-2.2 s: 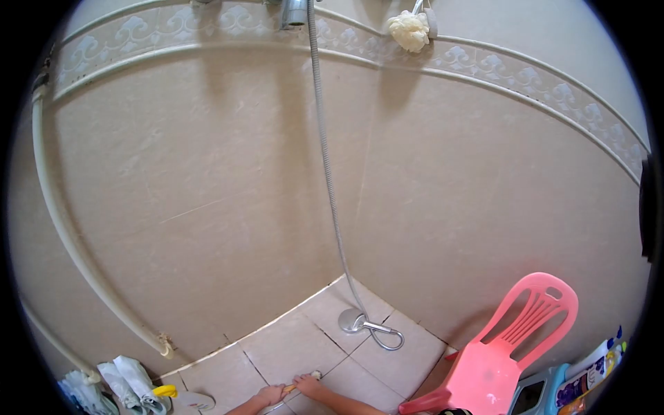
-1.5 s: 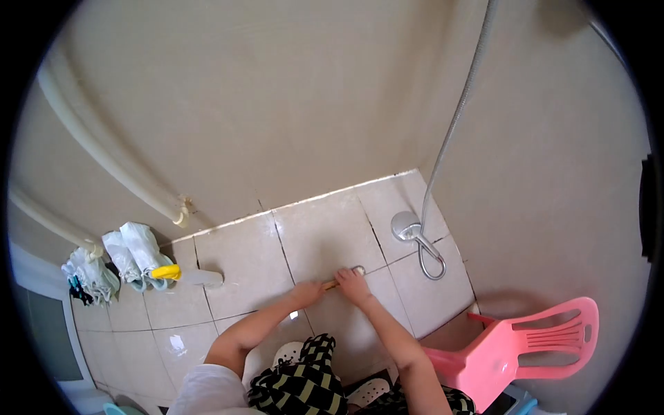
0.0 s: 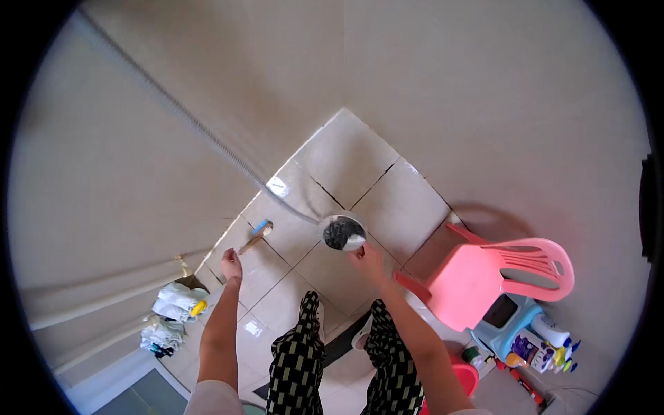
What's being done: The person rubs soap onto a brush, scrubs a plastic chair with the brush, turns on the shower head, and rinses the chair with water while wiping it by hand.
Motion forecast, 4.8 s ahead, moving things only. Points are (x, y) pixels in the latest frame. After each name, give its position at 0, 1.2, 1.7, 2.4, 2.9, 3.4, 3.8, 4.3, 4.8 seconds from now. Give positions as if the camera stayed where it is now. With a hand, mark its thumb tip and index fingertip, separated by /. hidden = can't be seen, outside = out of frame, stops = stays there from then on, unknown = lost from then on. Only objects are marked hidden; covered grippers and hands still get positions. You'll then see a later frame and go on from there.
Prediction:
chrome handheld shower head: (344, 233) (461, 413) outside outside outside outside outside outside outside
right hand: (351, 253)/(358, 248) outside outside outside outside outside outside outside outside

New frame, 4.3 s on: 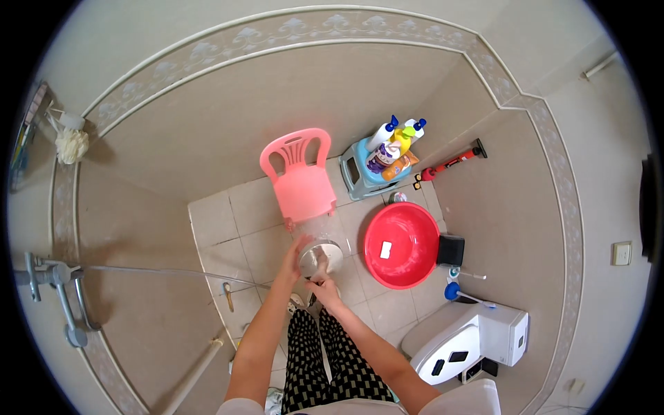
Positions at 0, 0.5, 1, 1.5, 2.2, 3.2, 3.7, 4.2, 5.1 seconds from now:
chrome handheld shower head: (321, 259) (326, 245) (350, 248) (353, 264) (334, 273) (331, 267) (342, 265) (342, 262) (333, 249)
left hand: (300, 238)/(311, 237) (289, 250)/(294, 245) (290, 261)/(294, 256) (301, 270)/(305, 267) (313, 265)/(322, 262) (312, 252)/(322, 250) (310, 255)/(319, 249) (301, 256)/(309, 251) (313, 279)/(320, 279)
right hand: (306, 284)/(309, 282) (308, 268)/(312, 270) (328, 271)/(331, 269) (334, 284)/(334, 284) (322, 294)/(322, 288) (322, 289)/(324, 285) (329, 286)/(331, 284) (326, 284)/(331, 286) (314, 273)/(316, 274)

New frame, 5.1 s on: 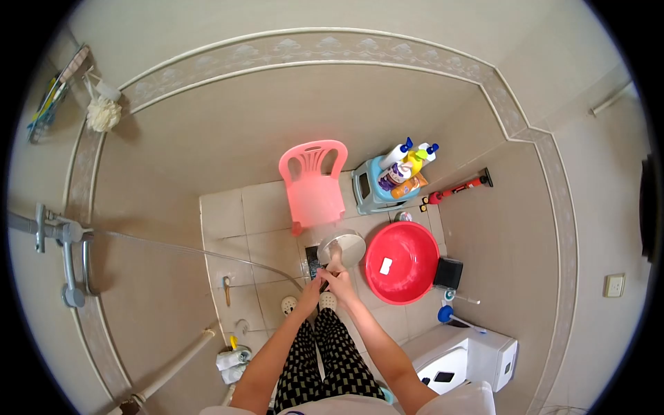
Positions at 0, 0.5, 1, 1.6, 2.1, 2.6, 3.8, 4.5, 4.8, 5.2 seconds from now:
chrome handheld shower head: (341, 250) (355, 241) (345, 233) (335, 234) (320, 249) (311, 259) (332, 257) (327, 261) (338, 266) (336, 268)
left hand: (318, 277)/(324, 279) (323, 274)/(327, 277) (314, 270)/(322, 280) (307, 270)/(313, 277) (289, 255)/(310, 257) (283, 256)/(296, 253) (311, 246)/(325, 244) (304, 250)/(315, 246) (299, 251)/(309, 248) (304, 254)/(310, 254)
right hand: (321, 270)/(322, 271) (327, 265)/(325, 256) (355, 237)/(339, 231) (318, 256)/(319, 250) (312, 264)/(304, 262) (308, 271)/(304, 263) (326, 276)/(319, 276) (322, 274)/(317, 279) (332, 280)/(325, 285) (333, 281)/(326, 282)

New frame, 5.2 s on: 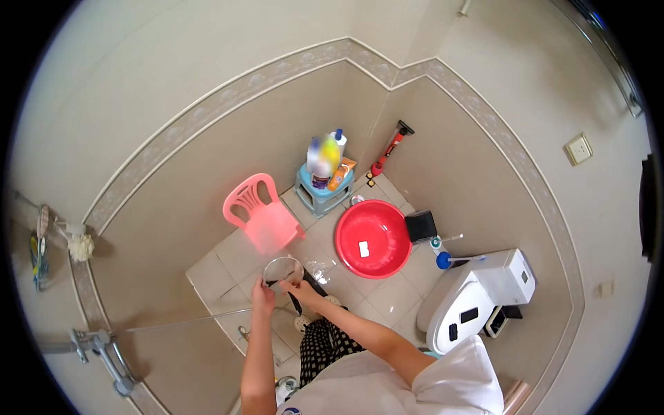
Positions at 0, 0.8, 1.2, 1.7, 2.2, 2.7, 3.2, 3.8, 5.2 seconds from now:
chrome handheld shower head: (282, 273) (287, 275) (275, 288) (244, 311) (230, 317) (232, 290) (258, 277) (261, 277) (241, 267)
left hand: (258, 274)/(262, 273) (251, 294)/(257, 288) (256, 296)/(264, 291) (237, 316)/(240, 311) (219, 333)/(222, 325) (255, 319)/(247, 307) (274, 304)/(271, 301) (274, 306)/(274, 307) (114, 326)/(115, 323)
right hand: (283, 283)/(283, 287) (286, 284)/(286, 288) (276, 296)/(277, 298) (248, 319)/(251, 316) (235, 324)/(237, 318) (233, 302)/(238, 296) (264, 267)/(260, 276) (268, 264)/(263, 267) (244, 281)/(246, 285)

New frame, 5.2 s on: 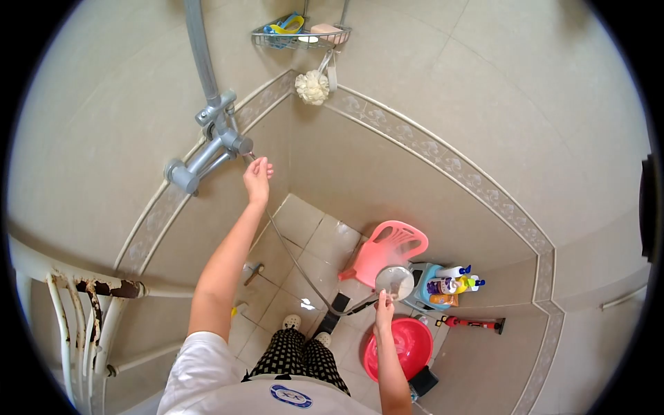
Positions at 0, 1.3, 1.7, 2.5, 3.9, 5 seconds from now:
chrome handheld shower head: (394, 283) (294, 178) (219, 155) (191, 101) (228, 98) (240, 104)
left hand: (265, 159)/(264, 158) (276, 237)/(281, 237) (208, 226)/(207, 218) (166, 161)/(161, 155) (212, 148)/(210, 140) (418, 328)/(420, 323)
right hand: (384, 292)/(377, 293) (284, 195)/(276, 206) (279, 211)/(271, 213) (348, 267)/(340, 267) (389, 291)/(383, 286) (439, 327)/(434, 324)

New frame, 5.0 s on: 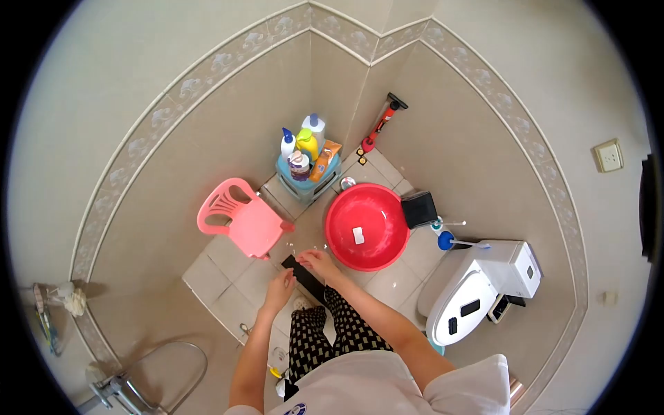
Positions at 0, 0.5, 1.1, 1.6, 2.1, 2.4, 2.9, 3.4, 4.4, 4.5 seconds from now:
pink plastic chair: (245, 220) (245, 220) (242, 221) (246, 229) (258, 237) (263, 241) stops
left hand: (294, 279)/(291, 270) (238, 223)/(235, 219) (205, 209)/(201, 200) (208, 217)/(209, 215) (226, 243)/(227, 243) (238, 259)/(241, 258) (249, 269)/(251, 269) (252, 271)/(255, 271) (247, 266)/(248, 264) (246, 265)/(246, 264)
right hand: (305, 254)/(299, 256) (272, 215)/(271, 218) (225, 191)/(219, 180) (229, 198)/(227, 194) (247, 217)/(245, 216) (261, 233)/(262, 233) (273, 244)/(275, 244) (275, 246)/(278, 247) (270, 241)/(271, 241) (268, 240)/(269, 240)

